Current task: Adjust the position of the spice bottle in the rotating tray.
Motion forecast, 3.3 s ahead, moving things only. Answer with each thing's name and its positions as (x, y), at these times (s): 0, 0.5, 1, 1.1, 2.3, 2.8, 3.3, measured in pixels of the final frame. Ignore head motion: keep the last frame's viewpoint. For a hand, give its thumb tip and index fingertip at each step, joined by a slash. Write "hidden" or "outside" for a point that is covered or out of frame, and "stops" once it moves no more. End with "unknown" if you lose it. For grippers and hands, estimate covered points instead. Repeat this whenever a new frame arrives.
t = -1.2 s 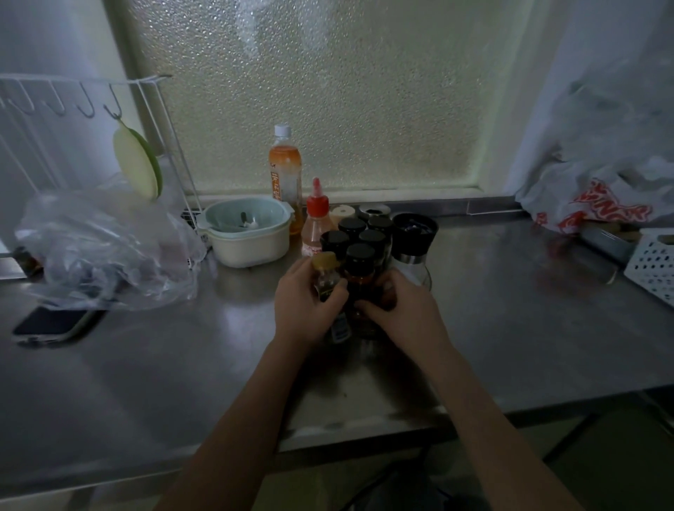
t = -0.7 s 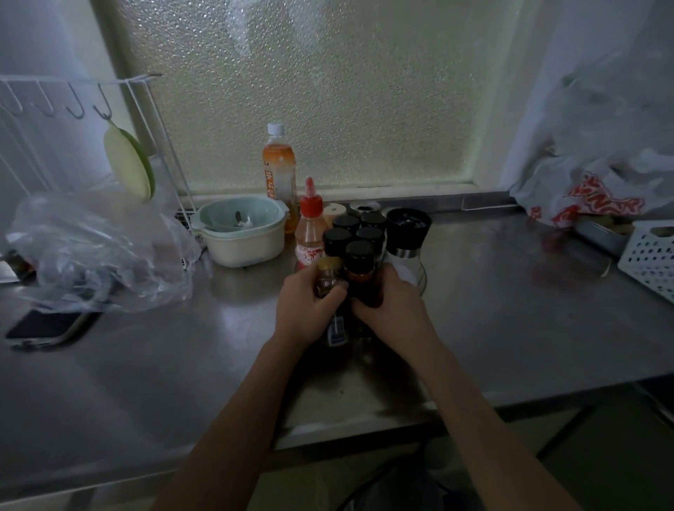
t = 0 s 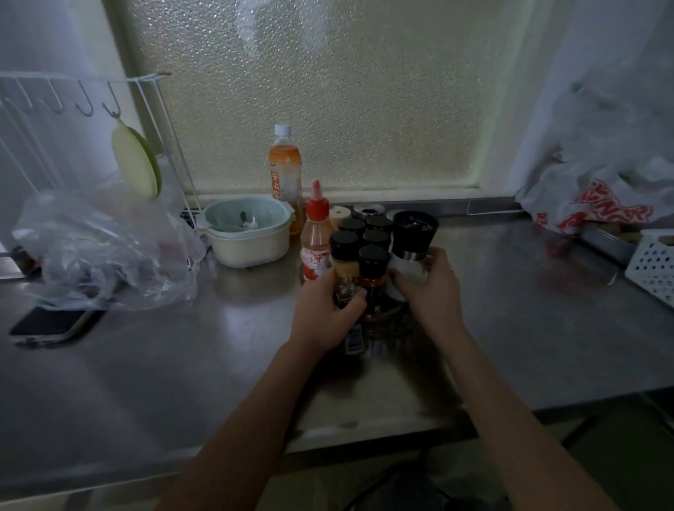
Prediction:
small yellow-capped spice bottle: (351, 302) (353, 304) (361, 292) (408, 278) (386, 223) stops
clear rotating tray of spice bottles: (369, 300) (369, 300) (369, 300) (369, 300) (370, 294) (367, 252) (357, 239)
left hand: (363, 288)/(359, 285) (366, 287)/(363, 283) (370, 285)/(356, 268) (351, 276)/(332, 260) (357, 297)/(338, 296) (368, 267)/(343, 239) (355, 257)/(333, 231)
right hand: (392, 270)/(420, 251) (417, 270)/(434, 259) (361, 324)/(366, 292) (390, 301)/(402, 279) (383, 307)/(402, 316) (384, 260)/(395, 262) (372, 249)/(383, 253)

